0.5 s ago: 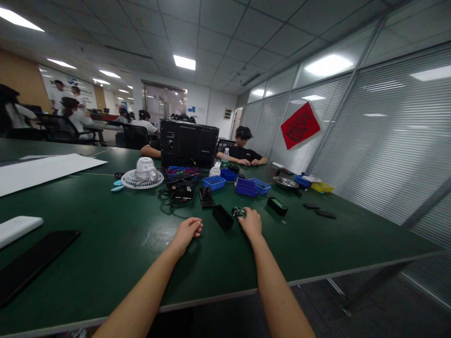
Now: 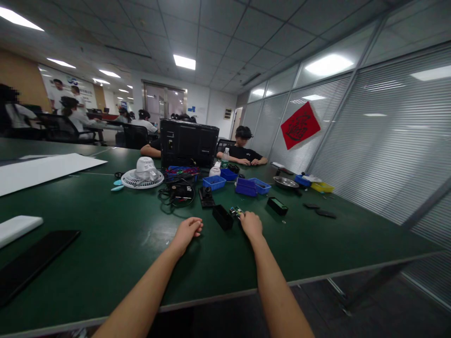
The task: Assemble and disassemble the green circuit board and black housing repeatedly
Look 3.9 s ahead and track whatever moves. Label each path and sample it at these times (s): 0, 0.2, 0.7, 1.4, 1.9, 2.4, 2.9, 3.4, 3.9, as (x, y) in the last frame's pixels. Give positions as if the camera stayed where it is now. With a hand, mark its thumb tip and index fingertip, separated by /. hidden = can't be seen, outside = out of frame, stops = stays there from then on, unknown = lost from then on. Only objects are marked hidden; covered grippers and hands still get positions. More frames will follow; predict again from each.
black plastic housing: (223, 217) (223, 217) (223, 217) (223, 217) (223, 217) (219, 216) (219, 218) (200, 222) (185, 223)
green circuit board: (237, 213) (234, 213) (238, 213) (222, 208) (221, 209) (221, 213) (220, 214) (200, 221) (184, 222)
left hand: (203, 222)/(202, 221) (203, 222)/(202, 221) (203, 222)/(202, 222) (203, 221)/(203, 220) (202, 221)/(203, 220) (201, 221)/(202, 220) (201, 223)/(203, 221) (204, 230)/(198, 211) (186, 232)/(182, 215)
right hand: (242, 214)/(244, 218) (234, 217)/(238, 214) (237, 215)/(243, 216) (222, 209)/(229, 210) (221, 210)/(228, 211) (219, 213)/(227, 213) (222, 214)/(224, 213) (208, 215)/(204, 225) (211, 215)/(208, 223)

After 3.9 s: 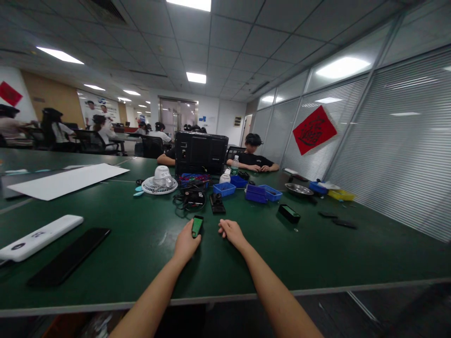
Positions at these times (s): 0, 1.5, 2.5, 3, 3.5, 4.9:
black plastic housing: (197, 226) (213, 228) (244, 222) (246, 218) (253, 223) (233, 215)
green circuit board: (197, 225) (213, 226) hidden hidden hidden (254, 222)
left hand: (198, 235)/(195, 220) (220, 240)/(206, 220) (203, 223)/(205, 218) stops
right hand: (221, 220)/(219, 228) (229, 220)/(227, 223) (246, 216)/(246, 215) (244, 222)/(249, 214) (256, 215)/(258, 218) (228, 228)/(226, 224)

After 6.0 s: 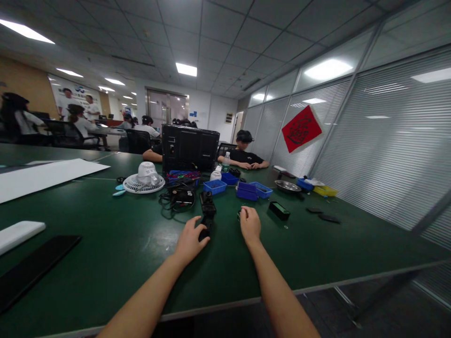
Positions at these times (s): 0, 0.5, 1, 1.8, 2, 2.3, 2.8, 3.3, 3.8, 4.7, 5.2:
black plastic housing: (205, 226) (206, 226) (211, 229) (215, 227) (212, 226) (213, 227) (211, 223) (212, 224) (201, 224) (158, 223) (141, 223)
green circuit board: (240, 217) (231, 217) (224, 220) (217, 212) (216, 215) (217, 216) (215, 218) (214, 220) (201, 221) (156, 221) hidden
left hand: (207, 238)/(207, 230) (204, 235)/(206, 232) (211, 240)/(211, 229) (209, 234)/(205, 217) (209, 235)/(203, 216) (209, 236)/(205, 217) (209, 236)/(205, 217) (210, 237)/(209, 220) (206, 231)/(200, 224) (156, 233)/(145, 220) (136, 223)/(131, 228)
right hand: (244, 210)/(241, 208) (231, 219)/(235, 215) (227, 221)/(229, 219) (217, 213)/(221, 214) (215, 216)/(219, 215) (215, 218)/(220, 216) (214, 221)/(219, 218) (212, 223)/(218, 221) (206, 221)/(207, 229) (215, 222)/(215, 228) (215, 223)/(215, 228)

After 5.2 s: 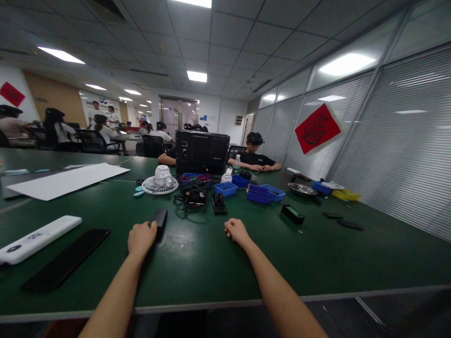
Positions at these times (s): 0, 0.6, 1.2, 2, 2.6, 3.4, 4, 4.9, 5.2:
black plastic housing: (159, 222) (151, 221) (141, 222) (152, 220) (172, 219) (191, 226) (209, 226) (219, 223) (228, 220)
green circuit board: hidden hidden hidden hidden (172, 216) (191, 224) (209, 225) (219, 222) (231, 218)
left hand: (154, 221)/(150, 226) (148, 218)/(140, 222) (116, 217)/(125, 225) (147, 228)/(144, 219) (167, 231)/(179, 224) (190, 231)/(187, 227) (212, 232)/(207, 228) (214, 237)/(213, 219) (210, 233)/(207, 217)
right hand: (226, 224)/(227, 229) (226, 224)/(227, 230) (226, 224)/(226, 229) (226, 224)/(226, 229) (226, 224)/(226, 229) (225, 224)/(226, 230) (225, 224)/(226, 230) (215, 229)/(224, 214) (229, 224)/(235, 214)

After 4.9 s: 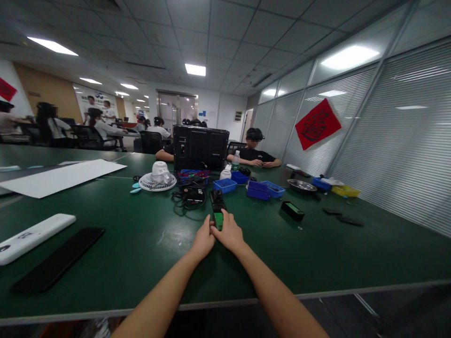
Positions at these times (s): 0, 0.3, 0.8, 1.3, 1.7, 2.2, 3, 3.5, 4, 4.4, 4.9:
black plastic housing: (218, 221) (227, 217) (247, 217) (248, 214) (248, 213) (247, 213) (248, 212) (249, 217) (253, 219) (253, 217) (242, 209)
green circuit board: (218, 220) (230, 215) hidden hidden hidden hidden hidden hidden hidden hidden hidden
right hand: (214, 226)/(223, 211) (228, 221)/(234, 211) (250, 215)/(252, 215) (245, 217)/(254, 211) (246, 216)/(253, 212) (245, 215)/(253, 210) (246, 213)/(253, 209) (252, 211)/(253, 214) (255, 209)/(260, 216) (253, 217)/(257, 220) (247, 217)/(247, 203)

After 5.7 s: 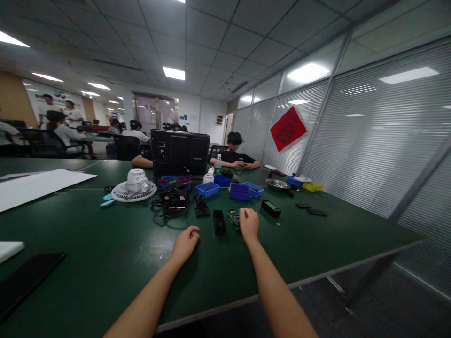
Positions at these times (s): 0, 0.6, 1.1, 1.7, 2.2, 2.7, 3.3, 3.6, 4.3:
black plastic housing: (219, 223) (219, 223) (219, 223) (219, 223) (219, 223) (216, 223) (216, 221) (216, 221) (203, 223)
green circuit board: (235, 220) (232, 217) (230, 216) (234, 215) (219, 211) (217, 214) (216, 218) (216, 218) (202, 221)
left hand: (196, 235)/(199, 230) (196, 235)/(199, 231) (196, 235)/(199, 231) (196, 234)/(199, 231) (196, 235)/(200, 231) (218, 234)/(216, 222) (215, 233)/(217, 231) (212, 233)/(214, 225) (207, 228)/(200, 219)
right hand: (243, 210)/(239, 212) (231, 217)/(235, 220) (232, 219)/(234, 215) (233, 219)/(239, 219) (217, 213)/(222, 208) (216, 217)/(221, 211) (211, 220)/(219, 218) (214, 221)/(222, 211) (209, 218)/(207, 228)

